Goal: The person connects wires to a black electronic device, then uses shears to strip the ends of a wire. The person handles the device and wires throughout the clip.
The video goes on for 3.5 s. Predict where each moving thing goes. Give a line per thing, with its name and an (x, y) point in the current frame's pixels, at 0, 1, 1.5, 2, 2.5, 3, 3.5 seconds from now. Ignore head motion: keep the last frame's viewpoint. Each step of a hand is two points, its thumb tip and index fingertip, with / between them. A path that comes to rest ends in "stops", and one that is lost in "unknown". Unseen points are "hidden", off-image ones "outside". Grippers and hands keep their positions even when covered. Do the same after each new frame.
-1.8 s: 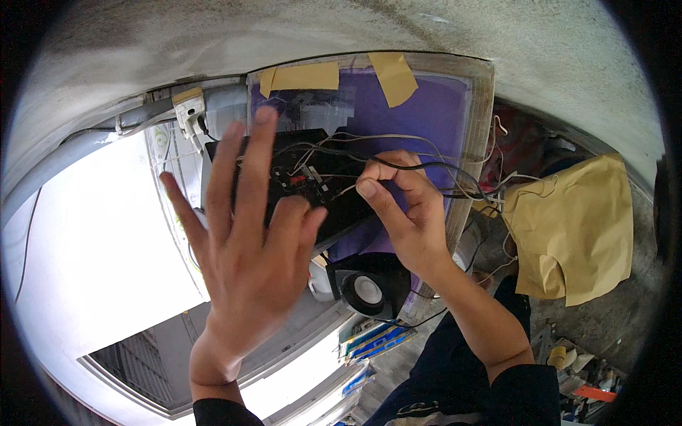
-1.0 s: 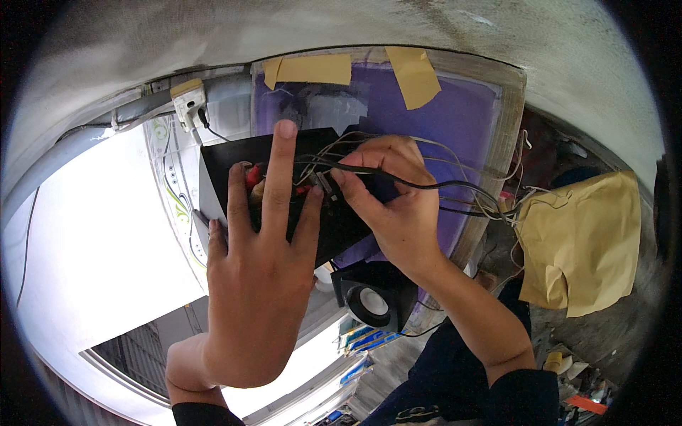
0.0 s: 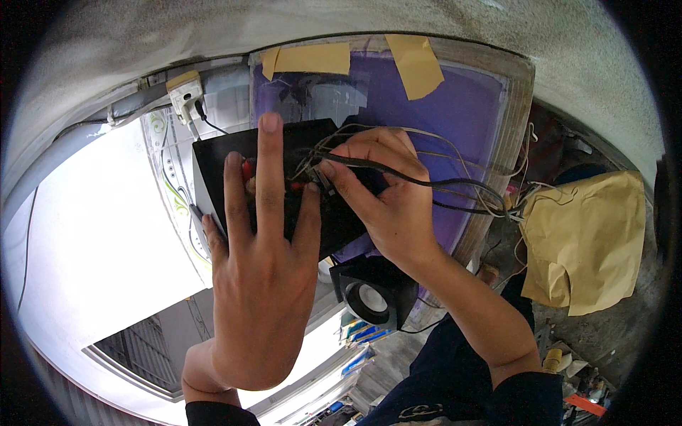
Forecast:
thin beige speaker wire: (328, 160) (328, 163) (356, 170) (393, 221) stops
left hand: (295, 249)/(308, 188) (304, 222)/(307, 191) (288, 285)/(249, 235) (407, 367)/(403, 356) (410, 313)/(414, 304) (265, 175)/(228, 158) (264, 162)/(245, 140)
right hand: (331, 172)/(336, 154) (322, 175)/(324, 158) (376, 196)/(370, 168) (393, 317)/(385, 292) (407, 293)/(399, 270) (413, 293)/(392, 272) (412, 284)/(404, 259)

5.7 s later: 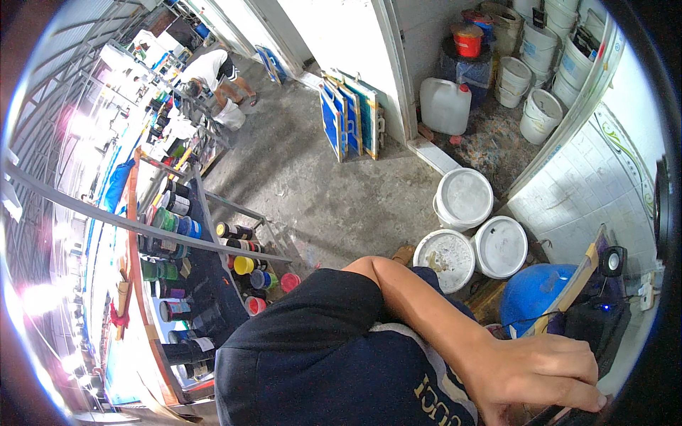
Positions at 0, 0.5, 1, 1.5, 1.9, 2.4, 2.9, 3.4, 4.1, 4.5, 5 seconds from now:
small black satellite speaker: (559, 417) (560, 400) (571, 388) (587, 402) (588, 313) (529, 216) (543, 227) (556, 248) (554, 292) (556, 259) (617, 248)
thin beige speaker wire: hidden hidden hidden hidden hidden (521, 282) (533, 280) (532, 296) (527, 293) (523, 291) (503, 343)

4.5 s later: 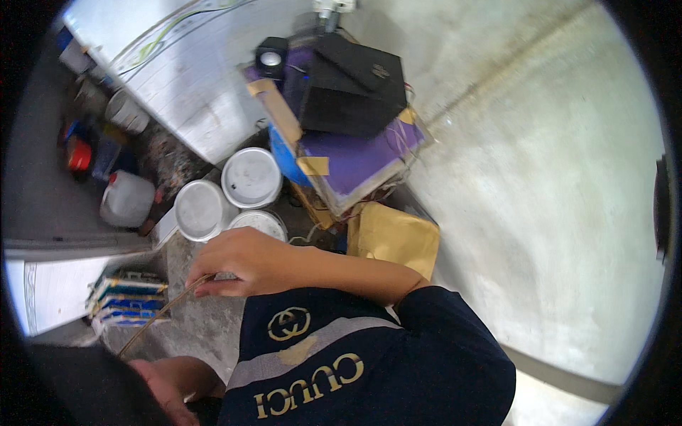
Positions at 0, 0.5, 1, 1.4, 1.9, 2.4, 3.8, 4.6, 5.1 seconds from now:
small black satellite speaker: (91, 386) (103, 187) (312, 174) (304, 176) (304, 149) hidden (351, 162) stops
thin beige speaker wire: (170, 305) (287, 246) (364, 237) (405, 176) (399, 171) (394, 167) (420, 177) (411, 146) (384, 117)
left hand: (169, 342)/(82, 293) (119, 295)/(131, 174) (315, 203)/(290, 160) (308, 203)/(295, 158) (317, 173)/(313, 150) (359, 188)/(360, 168) (408, 205)/(405, 193) (390, 206)/(404, 195) (401, 195)/(409, 184)
right hand: (205, 299)/(199, 286) (301, 260)/(295, 245) (377, 272)/(380, 257) (419, 187)/(417, 179) (385, 147)/(383, 151) (391, 137)/(403, 135) (430, 189)/(432, 188) (419, 155)/(422, 151) (389, 123)/(391, 124)

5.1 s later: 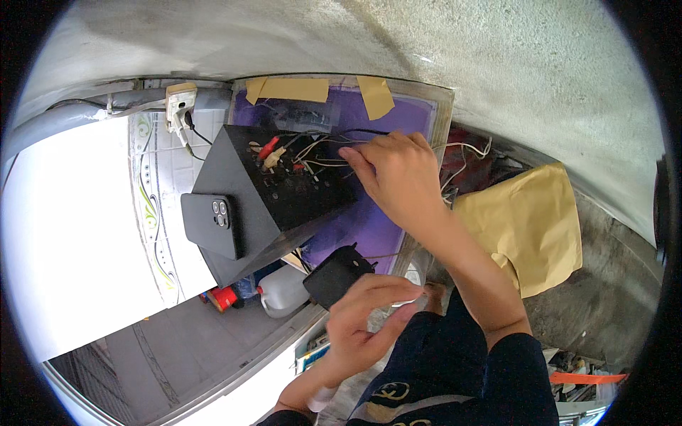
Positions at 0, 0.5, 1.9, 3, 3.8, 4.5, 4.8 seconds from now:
thin beige speaker wire: (339, 162) (339, 158) (322, 165) (312, 160) (326, 160) (309, 159) (313, 156)
left hand: (412, 311)/(414, 295) (319, 310)/(312, 309) (288, 158)/(258, 145) (302, 235)/(299, 224) (304, 230)/(305, 225) (300, 236)/(303, 224) (306, 233)/(307, 217)
right hand: (352, 162)/(361, 153) (349, 170)/(349, 161) (326, 173)/(321, 153) (315, 171)/(313, 160) (323, 162)/(326, 153) (309, 170)/(303, 154) (309, 161)/(308, 150)

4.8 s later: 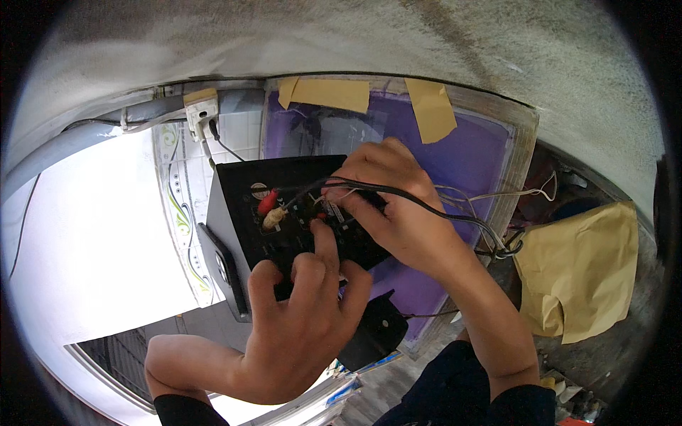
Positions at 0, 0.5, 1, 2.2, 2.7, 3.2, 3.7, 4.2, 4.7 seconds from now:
thin beige speaker wire: (343, 194) (353, 198) (346, 199) (357, 201) (352, 225) (349, 224) (347, 223) (355, 215) (349, 220)
left hand: (329, 288)/(330, 274) (330, 288)/(332, 276) (327, 286)/(331, 276) (341, 288)/(336, 277) (324, 262)/(317, 240) (306, 260)/(300, 250) (317, 236)/(300, 252) (300, 245)/(320, 219) (325, 248)/(318, 240)
right hand: (338, 200)/(336, 187) (351, 203)/(355, 187) (344, 206)/(351, 192) (350, 216)/(351, 199) (352, 241)/(348, 225) (355, 231)/(351, 213) (349, 239)/(344, 217) stops

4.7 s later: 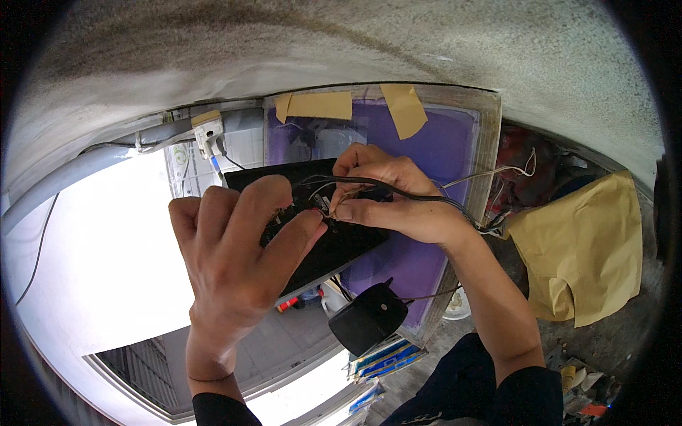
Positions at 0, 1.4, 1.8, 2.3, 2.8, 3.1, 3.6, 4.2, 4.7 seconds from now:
thin beige speaker wire: (335, 209) (334, 194) (332, 195) (330, 192) (327, 193) stops
left hand: (315, 233)/(307, 225) (314, 280)/(316, 217) (314, 278)/(319, 215) (315, 276)/(321, 211) (313, 249)/(313, 225) (311, 277)/(318, 213) stops
right hand: (337, 222)/(333, 207) (340, 202)/(343, 184) (336, 206)/(339, 189) (336, 203)/(340, 188) (333, 207)/(337, 191) (336, 209)/(339, 193) (331, 206)/(335, 189) stops

